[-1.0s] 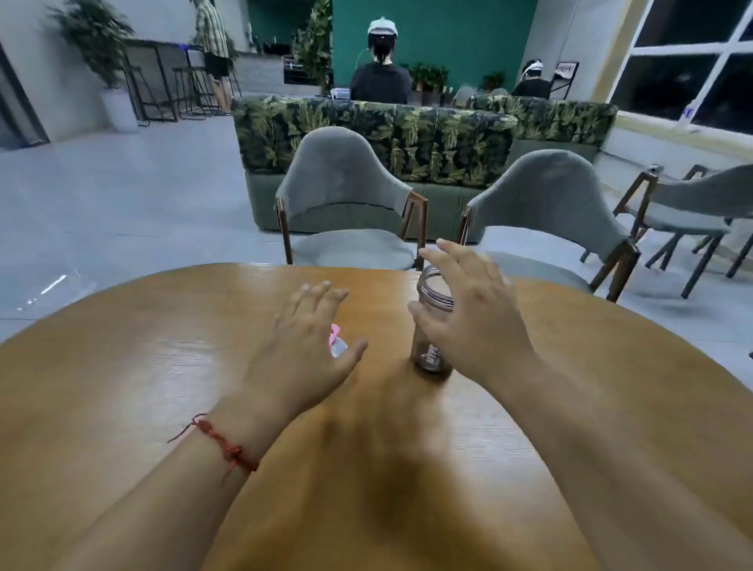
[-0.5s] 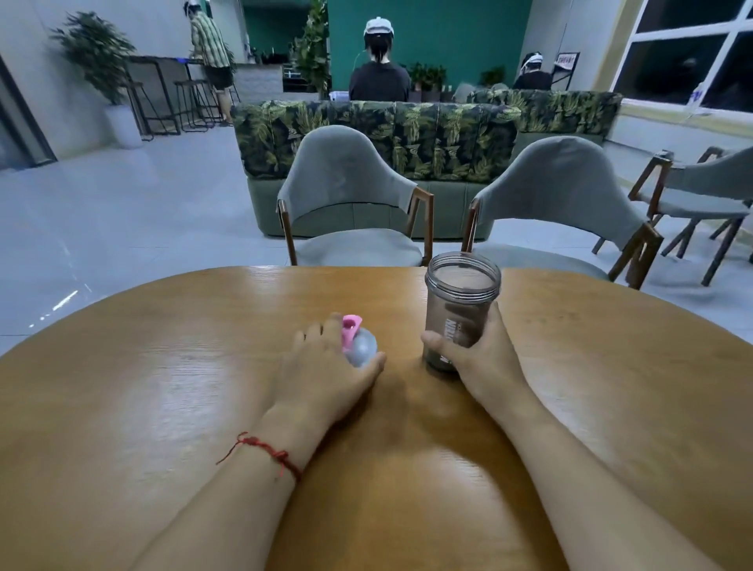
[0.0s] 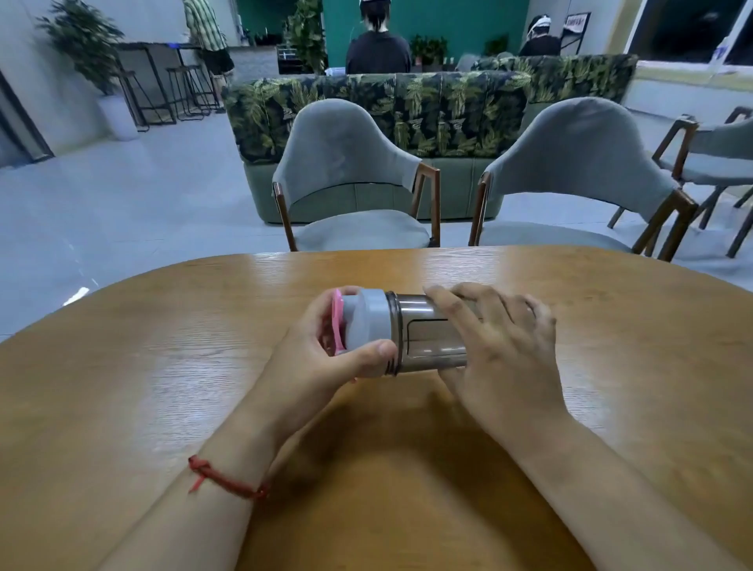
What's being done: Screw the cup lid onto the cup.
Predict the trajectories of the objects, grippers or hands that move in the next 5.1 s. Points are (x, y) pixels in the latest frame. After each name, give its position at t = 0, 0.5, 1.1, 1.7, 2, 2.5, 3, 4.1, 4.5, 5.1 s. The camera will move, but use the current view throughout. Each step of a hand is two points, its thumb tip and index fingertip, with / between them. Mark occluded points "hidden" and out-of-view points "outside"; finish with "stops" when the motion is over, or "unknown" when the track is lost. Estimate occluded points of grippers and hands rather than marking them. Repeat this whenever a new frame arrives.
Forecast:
gray lid with pink cap: (364, 327) (357, 344) (363, 352) (332, 328) (333, 328) (323, 339) (323, 345) (330, 337) (317, 331) (311, 337)
translucent shaker cup: (453, 332) (445, 333) (448, 369) (435, 329) (436, 330) (425, 328) (426, 332) (430, 338) (417, 332) (408, 337)
left hand: (385, 347)/(371, 302) (367, 307)/(388, 326) (385, 406)/(376, 311) (359, 349)/(345, 293) (358, 340)/(351, 299) (331, 298)/(362, 308) (334, 302)/(366, 313) (350, 340)/(347, 307) (335, 332)/(337, 301) (334, 325)/(341, 314)
right hand: (449, 356)/(439, 285) (458, 354)/(430, 286) (428, 415)/(425, 309) (464, 313)/(464, 295) (465, 312)/(469, 292) (456, 324)/(468, 284) (456, 341)/(465, 293) (472, 321)/(454, 326) (465, 326)/(450, 312) (455, 330)/(442, 315)

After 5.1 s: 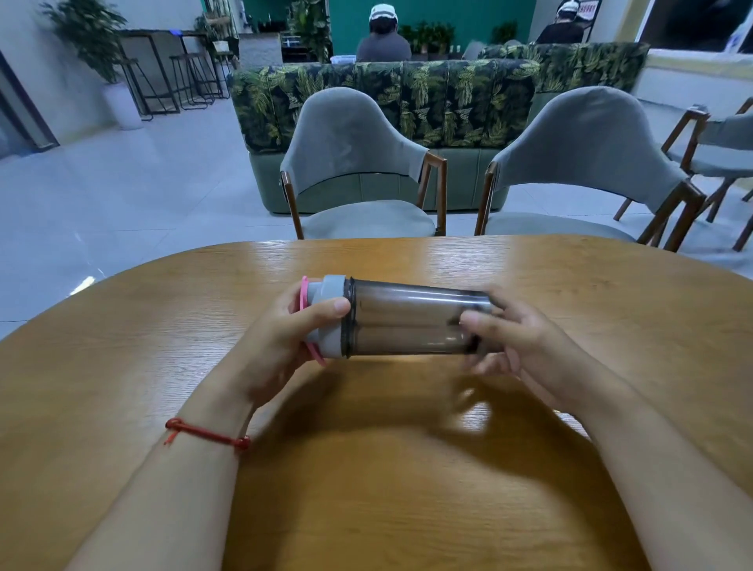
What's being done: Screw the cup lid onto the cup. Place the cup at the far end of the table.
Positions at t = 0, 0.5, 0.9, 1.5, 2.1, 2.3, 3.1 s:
gray lid with pink cap: (326, 318) (321, 316) (330, 316) (322, 315) (318, 319) (333, 308) (293, 212)
translucent shaker cup: (419, 319) (408, 313) (414, 325) (405, 319) (403, 318) (422, 317) (305, 287)
left hand: (348, 307)/(354, 297) (338, 289)/(350, 289) (342, 288)/(356, 293) (335, 280)/(355, 287) (338, 277)/(356, 294) (343, 287)/(349, 289) (256, 256)/(277, 241)
right hand: (465, 311)/(452, 299) (473, 303)/(457, 285) (472, 295)/(447, 323) (463, 297)/(442, 309) (450, 310)/(440, 305) (481, 276)/(452, 327) (293, 315)/(323, 273)

